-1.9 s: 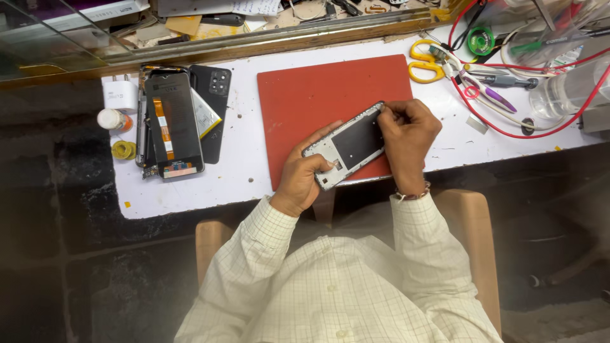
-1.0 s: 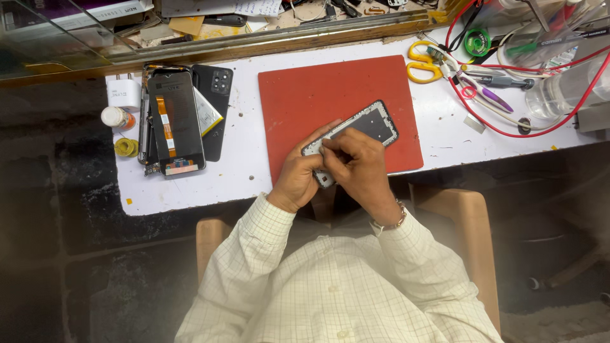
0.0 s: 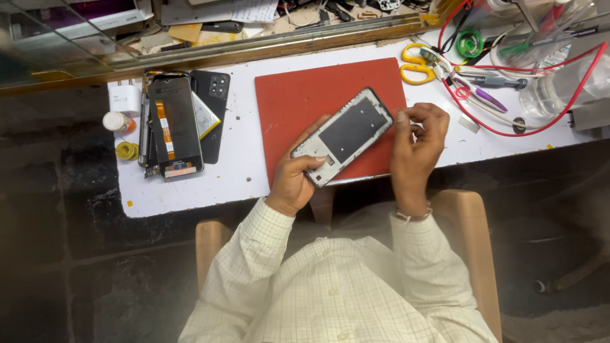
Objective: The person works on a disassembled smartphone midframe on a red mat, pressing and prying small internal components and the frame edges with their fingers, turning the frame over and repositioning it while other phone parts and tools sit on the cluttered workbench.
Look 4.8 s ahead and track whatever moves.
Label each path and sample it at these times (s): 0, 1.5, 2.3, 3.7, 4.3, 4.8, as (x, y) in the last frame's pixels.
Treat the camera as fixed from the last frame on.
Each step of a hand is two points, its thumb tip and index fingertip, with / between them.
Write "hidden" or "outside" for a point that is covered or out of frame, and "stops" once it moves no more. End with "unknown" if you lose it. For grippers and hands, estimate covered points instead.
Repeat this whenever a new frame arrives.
smartphone midframe: (342, 137) (341, 97) (334, 94) (328, 99) stops
left hand: (321, 161)/(327, 117) (293, 50)/(336, 35) (280, 45)/(326, 36) (260, 44)/(331, 36) (258, 45)/(332, 36) (251, 47)/(332, 37)
right hand: (398, 115)/(401, 115) (316, 71)/(315, 61) (304, 68)/(301, 59) (305, 83)/(295, 72) (307, 88)/(298, 78) (316, 101)/(301, 90)

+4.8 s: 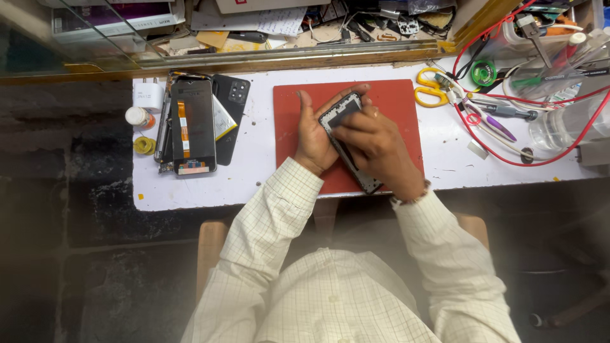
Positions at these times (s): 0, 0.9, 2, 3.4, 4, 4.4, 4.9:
smartphone midframe: (355, 142) (356, 130) (357, 152) stops
left hand: (293, 90)/(363, 88) (312, 109)/(327, 89) (331, 158)/(334, 138) stops
right hand: (345, 141)/(334, 132) (397, 142)/(397, 138) (372, 138)/(370, 130) (324, 145)/(327, 141) (363, 135)/(364, 131) (356, 135)/(358, 132) (325, 146)/(325, 142)

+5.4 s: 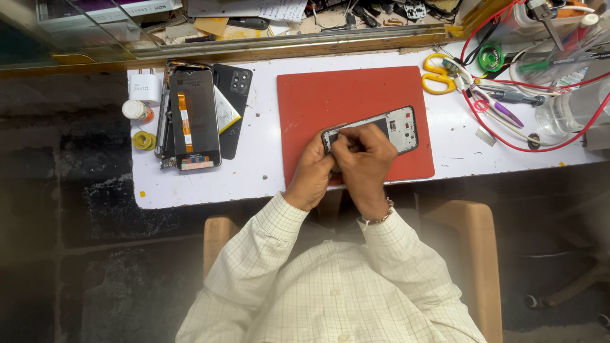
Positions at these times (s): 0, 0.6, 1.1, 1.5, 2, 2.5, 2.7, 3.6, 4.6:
smartphone midframe: (370, 140) (369, 141) (370, 140) (370, 141) (369, 141) (369, 142) (369, 141) (362, 132) (361, 131)
small metal blade: hidden (365, 125) (345, 134) (347, 134) hidden hidden hidden (435, 145) (420, 137)
left hand: (340, 152)/(345, 134) (342, 153)/(347, 131) (341, 149)/(347, 131) (341, 150)/(346, 131) (343, 152)/(346, 130) (342, 154)/(346, 129) (338, 155)/(343, 132) (336, 145)/(336, 122) (335, 142)/(336, 121)
right hand: (343, 137)/(347, 132) (369, 125)/(371, 122) (347, 136)/(349, 133) (348, 136)/(350, 133) (359, 133)/(361, 128) (357, 133)/(361, 132) (341, 139)/(344, 136) (424, 133)/(429, 129) (279, 268)/(268, 246)

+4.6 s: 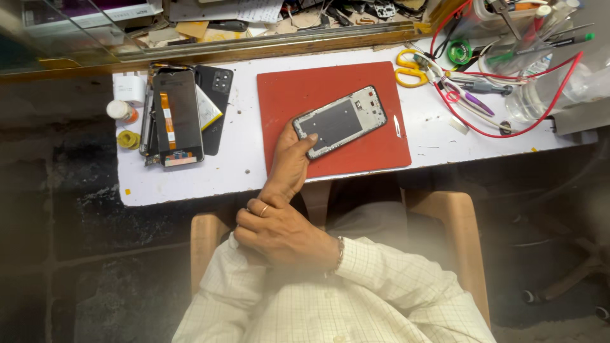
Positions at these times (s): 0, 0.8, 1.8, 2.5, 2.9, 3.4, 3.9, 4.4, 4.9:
smartphone midframe: (339, 123) (324, 130) (322, 126) stops
small metal blade: (396, 126) (397, 123) (285, 138) hidden hidden hidden hidden (291, 129) (293, 129)
left hand: (315, 134)/(315, 115) (300, 150)/(297, 127) (295, 146)/(299, 131) (295, 145)/(298, 126) (296, 147)/(299, 126) (294, 147)/(295, 125) (291, 140)/(298, 127) stops
right hand: (260, 257)/(248, 236) (393, 128)/(403, 126) (292, 137)/(290, 128) (298, 125)/(294, 119) (316, 116)/(312, 110) (295, 131)/(296, 125) (287, 133)/(290, 131) (292, 128)/(295, 127) (289, 134)/(290, 132)

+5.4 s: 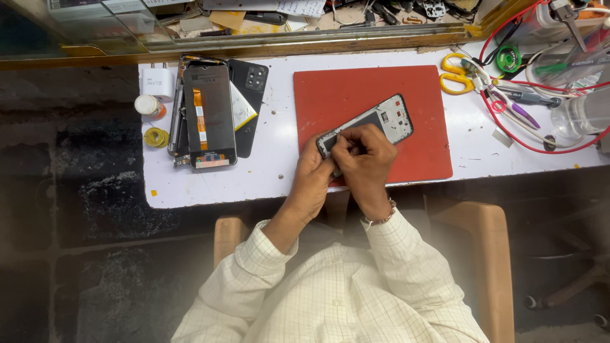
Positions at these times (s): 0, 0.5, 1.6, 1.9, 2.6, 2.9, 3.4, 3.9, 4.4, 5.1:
small metal blade: (339, 136) (358, 126) (341, 132) (342, 133) (342, 134) (346, 131) (351, 128) (347, 130) hidden hidden
right hand: (341, 138)/(344, 136) (362, 126)/(362, 127) (347, 133)/(349, 132) (352, 129)/(354, 129) (347, 134)/(349, 133) (351, 132)/(353, 132) (355, 129)/(357, 128) (349, 131)/(352, 132) (342, 136)/(347, 135) (333, 142)/(338, 142)

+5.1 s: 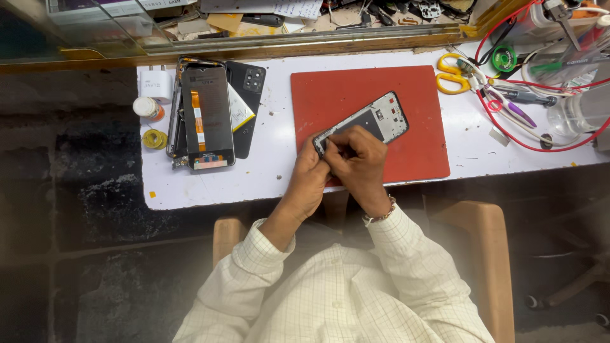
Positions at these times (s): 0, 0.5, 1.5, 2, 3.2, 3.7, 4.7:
smartphone midframe: (360, 133) (361, 133) (361, 132) (361, 133) (368, 143) (375, 144) (374, 144)
left hand: (332, 150)/(336, 136) (332, 154)/(334, 133) (330, 147)/(335, 133) (330, 149)/(337, 133) (339, 142)/(339, 128) (341, 132)/(337, 134) (334, 133)/(337, 134)
right hand: (331, 142)/(335, 142) (324, 147)/(328, 143) (328, 144)/(328, 138) (327, 142)/(329, 139) (404, 112)/(406, 109) stops

